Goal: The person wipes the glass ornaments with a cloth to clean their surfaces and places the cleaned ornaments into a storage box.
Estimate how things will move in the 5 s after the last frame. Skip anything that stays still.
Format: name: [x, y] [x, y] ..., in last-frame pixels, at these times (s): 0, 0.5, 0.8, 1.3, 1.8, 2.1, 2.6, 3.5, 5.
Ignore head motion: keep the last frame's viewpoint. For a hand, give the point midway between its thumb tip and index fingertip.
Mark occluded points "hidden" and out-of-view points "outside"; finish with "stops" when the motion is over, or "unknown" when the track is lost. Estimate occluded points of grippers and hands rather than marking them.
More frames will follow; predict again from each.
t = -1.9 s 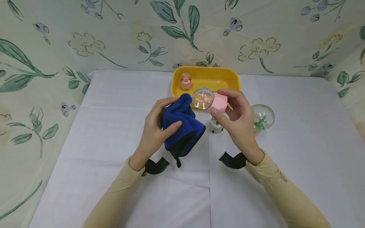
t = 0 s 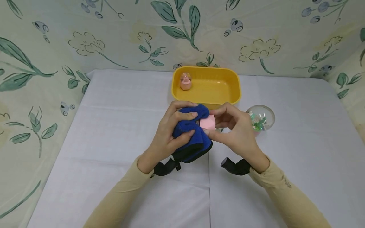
small snow globe with pink base: [203, 123] [200, 123] [202, 123] [196, 120] [197, 121] [196, 118] [196, 119] stops
left hand: [198, 123] [192, 117] [197, 123] [188, 115] [191, 119] [190, 117] [191, 116] [190, 116] [194, 120]
right hand: [212, 124] [210, 126] [212, 123] [209, 121] stops

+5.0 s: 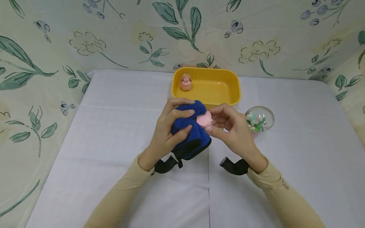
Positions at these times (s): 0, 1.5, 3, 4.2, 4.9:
blue cloth with black trim: [191, 130] [190, 132] [187, 132] [189, 132] [183, 127]
small snow globe with pink base: [200, 120] [199, 119] [196, 120] [204, 124] [217, 112]
left hand: [195, 119] [192, 116] [190, 111] [193, 113] [180, 107]
right hand: [209, 119] [209, 119] [209, 123] [207, 126] [222, 112]

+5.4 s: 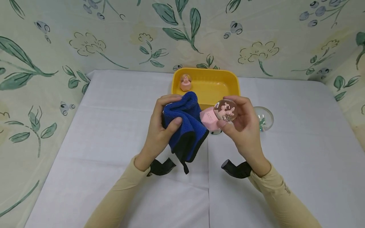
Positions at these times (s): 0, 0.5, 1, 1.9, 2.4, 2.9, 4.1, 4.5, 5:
blue cloth with black trim: [185, 127] [190, 128] [193, 130] [189, 129] [192, 131] [189, 130] [186, 132] [193, 131] [186, 132]
small snow globe with pink base: [219, 115] [208, 122] [206, 123] [203, 118] [204, 123] [203, 121] [200, 122] [204, 126] [200, 120]
left hand: [182, 107] [189, 111] [197, 117] [195, 114] [199, 123] [194, 118] [191, 115] [200, 124] [190, 113]
right hand: [225, 109] [214, 121] [216, 127] [214, 119] [214, 122] [213, 119] [210, 123] stops

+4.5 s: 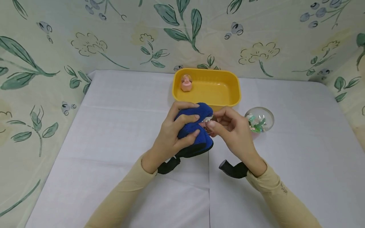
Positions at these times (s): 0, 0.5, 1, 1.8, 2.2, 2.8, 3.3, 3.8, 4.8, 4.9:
blue cloth with black trim: [194, 130] [187, 131] [193, 133] [190, 135] [192, 134] [190, 135] [192, 135] [193, 135] [182, 127] [180, 127]
small snow globe with pink base: [205, 126] [201, 120] [205, 126] [203, 125] [204, 125] [203, 127] [205, 128] [206, 126] [213, 115] [214, 113]
left hand: [201, 124] [191, 113] [200, 125] [196, 119] [199, 122] [196, 120] [199, 125] [197, 120] [183, 118] [181, 117]
right hand: [212, 120] [211, 121] [213, 126] [213, 126] [212, 125] [212, 130] [212, 126] [214, 126] [226, 105] [227, 102]

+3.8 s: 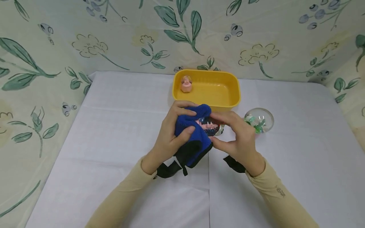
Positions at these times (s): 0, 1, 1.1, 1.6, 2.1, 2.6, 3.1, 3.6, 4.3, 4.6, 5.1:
blue cloth with black trim: [193, 135] [182, 127] [180, 127] [172, 126] [171, 126] [171, 128] [174, 128] [176, 128] [177, 128] stops
small snow globe with pink base: [206, 126] [210, 116] [211, 115] [211, 89] [202, 80] [200, 80] [200, 82] stops
left hand: [197, 120] [183, 118] [181, 117] [173, 115] [172, 115] [173, 115] [175, 116] [178, 117] [180, 117] stops
right hand: [214, 126] [226, 105] [227, 103] [219, 80] [208, 70] [204, 73] [204, 75] [203, 78] [208, 73] [212, 70] [222, 75]

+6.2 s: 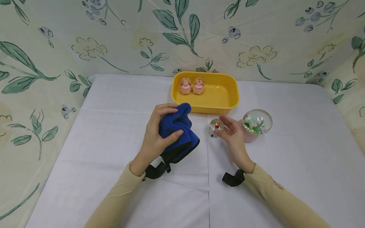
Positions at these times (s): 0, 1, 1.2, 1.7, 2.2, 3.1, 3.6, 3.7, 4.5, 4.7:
blue cloth with black trim: [179, 132] [180, 133] [180, 132] [186, 130] [190, 131] [197, 135] [194, 135] [195, 136] [191, 135] [191, 137]
Santa snow globe with white base: [216, 127] [216, 127] [215, 124] [217, 118] [209, 122] [213, 126] [212, 125] [212, 127] [204, 126] [204, 127]
left hand: [182, 120] [183, 120] [184, 118] [189, 116] [194, 117] [206, 131] [200, 123] [201, 125] [196, 122] [196, 122]
right hand: [222, 123] [219, 131] [219, 128] [220, 121] [214, 123] [215, 126] [217, 126] [217, 128] [214, 126] [214, 128]

